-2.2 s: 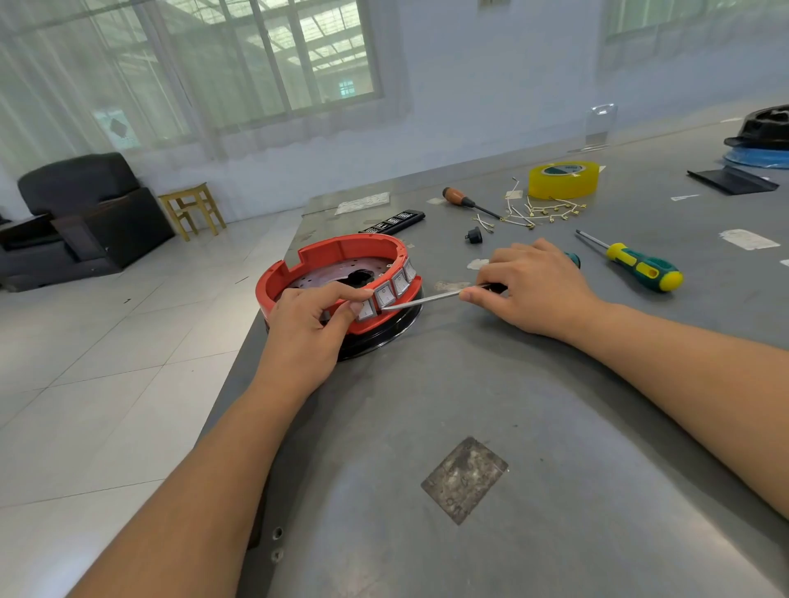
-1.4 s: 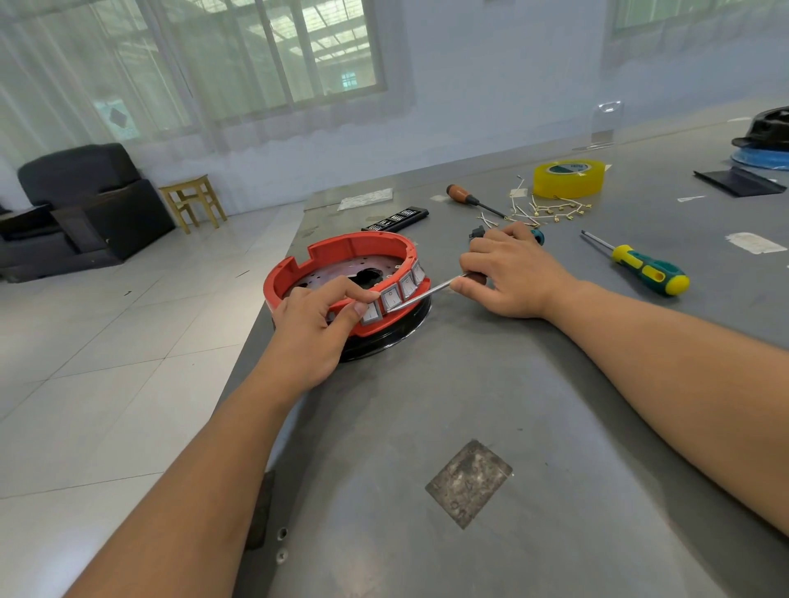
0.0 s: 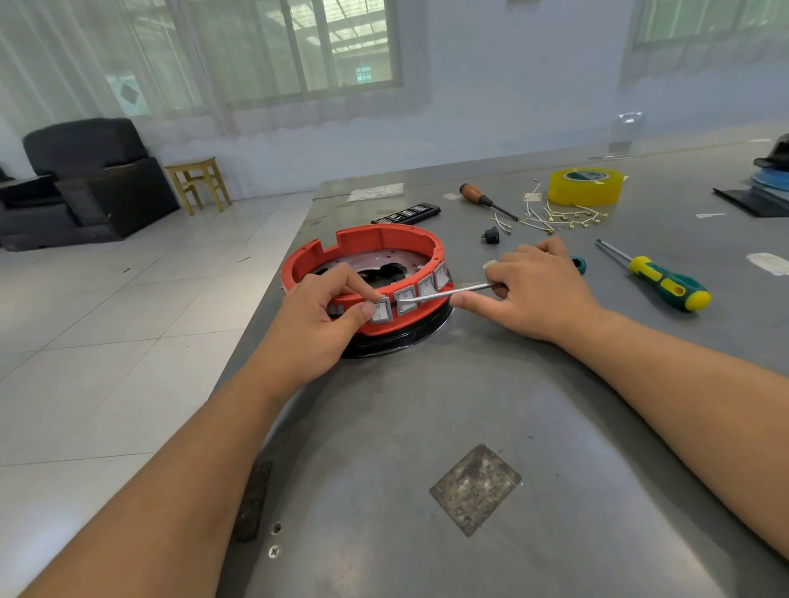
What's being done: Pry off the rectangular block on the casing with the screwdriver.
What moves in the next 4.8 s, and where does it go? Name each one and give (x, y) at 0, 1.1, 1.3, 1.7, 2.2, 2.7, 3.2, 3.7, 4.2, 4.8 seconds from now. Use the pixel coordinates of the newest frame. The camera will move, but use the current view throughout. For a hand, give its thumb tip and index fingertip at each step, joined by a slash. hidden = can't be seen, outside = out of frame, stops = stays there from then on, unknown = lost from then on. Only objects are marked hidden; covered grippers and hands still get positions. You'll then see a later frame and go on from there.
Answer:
teal-handled flathead screwdriver: (491, 285) (512, 296) (513, 299) (514, 292) (491, 276) (499, 280) (494, 345) (509, 362) stops
small gray rectangular block: (381, 311) (381, 311) (381, 311) (381, 311) (387, 319) (387, 318) (389, 317) (391, 315) (411, 313) (476, 244)
left hand: (371, 303)/(380, 298) (377, 305)/(391, 293) (378, 305)/(391, 295) (378, 305)/(391, 298) (378, 303)/(390, 303) (377, 306)/(392, 295) (378, 305)/(392, 289) (383, 304)/(373, 274) (350, 300)/(376, 280) (392, 288)/(391, 290)
right hand: (454, 294)/(514, 300) (486, 300)/(541, 313) (483, 305)/(543, 314) (483, 298)/(541, 305) (462, 284)/(510, 284) (476, 284)/(522, 296) (466, 361)/(504, 347) (388, 335)/(391, 287) (409, 323)/(416, 290) (473, 252)/(482, 237)

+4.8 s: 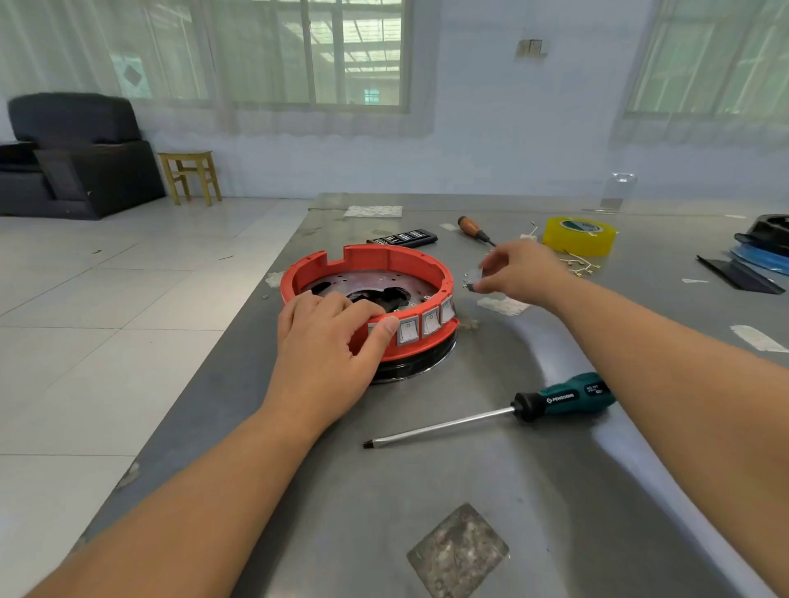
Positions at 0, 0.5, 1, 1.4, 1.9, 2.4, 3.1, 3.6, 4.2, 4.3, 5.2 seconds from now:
teal-handled flathead screwdriver: (503, 412) (503, 412) (503, 412) (503, 412) (503, 412) (504, 409) (499, 359) (519, 345) (518, 350) (515, 345) (485, 313)
left hand: (388, 317)/(384, 316) (386, 316)/(383, 320) (386, 315)/(384, 318) (385, 316)/(384, 318) (387, 317)/(386, 311) (380, 319)/(376, 312) (359, 317)/(365, 310) (377, 319)/(387, 302) (375, 320)/(392, 302) (376, 318)/(392, 302) (384, 331)/(400, 326)
right hand: (469, 287)/(480, 273) (453, 276)/(464, 261) (476, 276)/(468, 268) (466, 278)/(454, 261) (473, 302)/(467, 304) (481, 413)/(509, 388) (492, 359)/(495, 359) (511, 343)/(524, 354) (511, 348)/(521, 362) (509, 346)/(516, 352) (464, 311)/(486, 329)

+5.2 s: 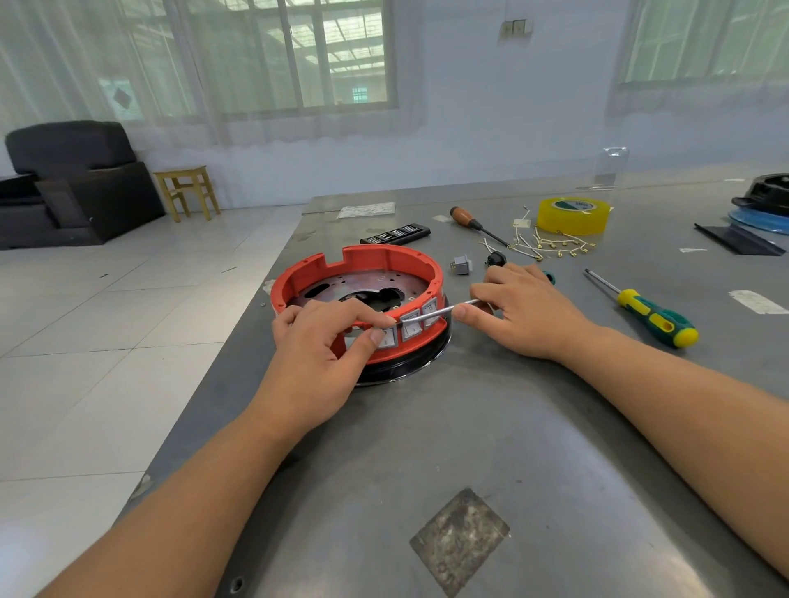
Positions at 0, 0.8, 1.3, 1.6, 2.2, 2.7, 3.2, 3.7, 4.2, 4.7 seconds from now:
teal-handled flathead screwdriver: (477, 301) (526, 342) (512, 335) (497, 322) (481, 299) (475, 309) (509, 339) (476, 385) stops
small gray rectangular block: (386, 335) (386, 335) (386, 335) (386, 335) (388, 342) (388, 343) (387, 342) (387, 337) (389, 340) (425, 321)
left hand: (376, 327)/(390, 321) (375, 331)/(384, 319) (377, 332)/(387, 318) (376, 327)/(387, 319) (377, 325)/(391, 316) (378, 325)/(391, 313) (378, 326)/(389, 311) (379, 331)/(392, 316) (382, 332)/(374, 299) (365, 316)/(377, 312)
right hand: (456, 301)/(481, 317) (497, 341)/(526, 361) (482, 337)/(520, 355) (466, 326)/(518, 342) (453, 309)/(498, 311) (445, 317)/(495, 323) (484, 346)/(535, 356) (428, 405)/(474, 382) (392, 363)/(386, 314) (424, 332)/(427, 302)

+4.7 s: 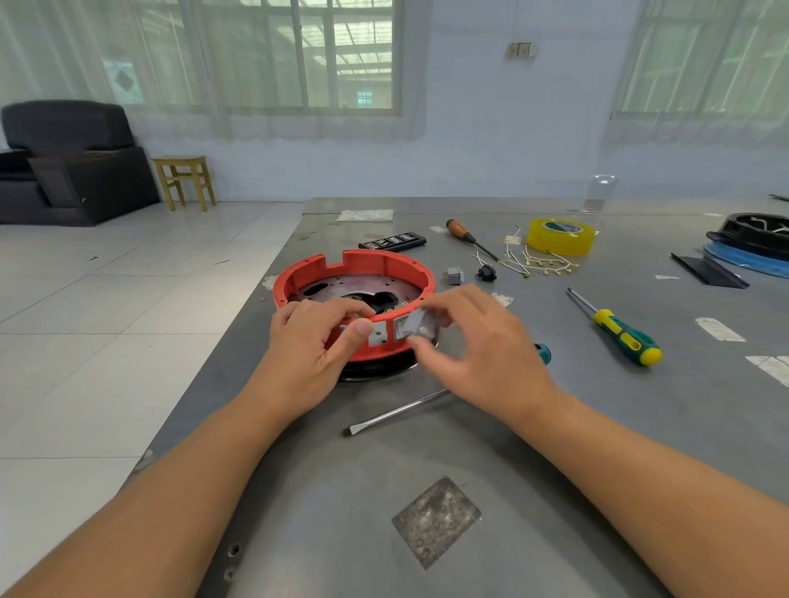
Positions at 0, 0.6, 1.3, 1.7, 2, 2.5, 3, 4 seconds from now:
teal-handled flathead screwdriver: (454, 390) (454, 390) (454, 390) (454, 390) (454, 390) (454, 389) (453, 383) (499, 340)
small gray rectangular block: (419, 324) (429, 266) (442, 276) stops
left hand: (363, 317)/(374, 314) (346, 297)/(341, 330) (348, 298)/(344, 325) (346, 300)/(344, 327) (347, 301)/(344, 327) (333, 302)/(329, 336) (363, 315)/(367, 309) (365, 328)/(371, 309)
right hand: (416, 335)/(421, 308) (431, 268)/(435, 254) (444, 275)/(445, 265) (445, 283)/(443, 260) (447, 279)/(447, 263) (448, 377)/(453, 364) (446, 387)/(466, 377) (488, 334)/(514, 353)

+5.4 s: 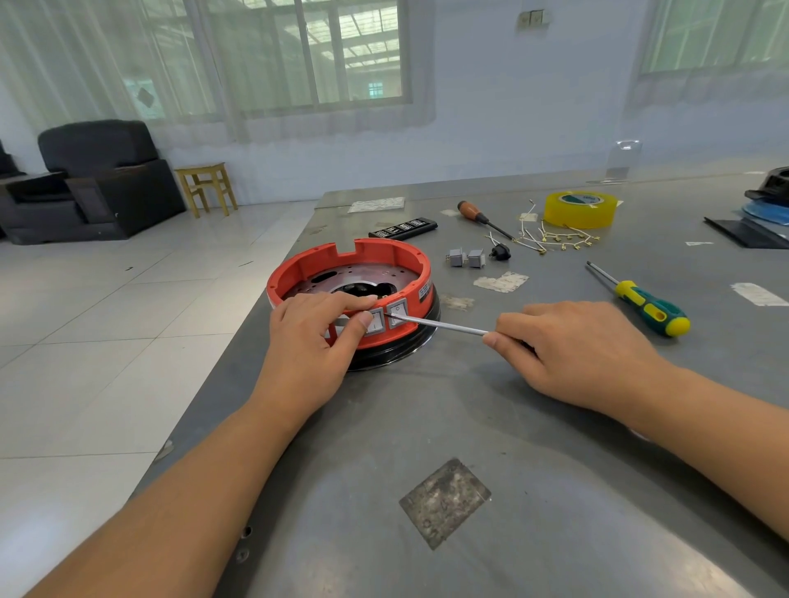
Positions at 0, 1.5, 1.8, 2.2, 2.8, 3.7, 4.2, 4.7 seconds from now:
teal-handled flathead screwdriver: (503, 335) (477, 298) (507, 326) (509, 342) (489, 314) (474, 305) (502, 306) (493, 309)
left hand: (363, 312)/(370, 296) (363, 325)/(377, 310) (359, 324)/(374, 301) (359, 323)/(370, 306) (362, 319)/(375, 307) (355, 317)/(370, 300) (362, 313)/(375, 298) (365, 309)/(381, 296)
right hand: (489, 332)/(506, 340) (450, 299)/(493, 309) (492, 326)/(533, 342) (484, 339)/(524, 354) (455, 327)/(508, 328) (435, 323)/(496, 315) (459, 323)/(525, 318) (447, 325)/(512, 320)

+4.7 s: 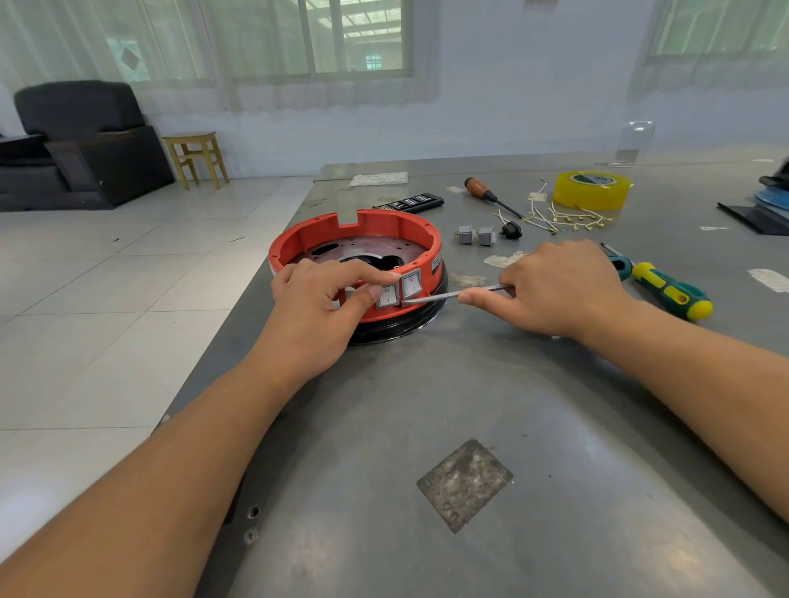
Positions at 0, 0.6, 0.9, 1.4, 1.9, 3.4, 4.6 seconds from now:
teal-handled flathead screwdriver: (510, 286) (504, 279) (487, 289) (482, 288) (528, 284) (448, 361) (448, 361)
small gray rectangular block: (387, 295) (387, 295) (387, 295) (389, 296) (389, 297) (391, 292) (470, 271)
left hand: (377, 282)/(396, 268) (377, 276)/(398, 266) (378, 278)/(397, 266) (378, 280)/(397, 265) (373, 284)/(392, 267) (383, 285)/(378, 260) (380, 262)/(357, 292)
right hand: (464, 301)/(528, 299) (463, 289)/(523, 296) (444, 301)/(509, 300) (440, 301)/(496, 303) (498, 292)/(551, 301) (375, 306)/(388, 282) (469, 282)/(464, 263)

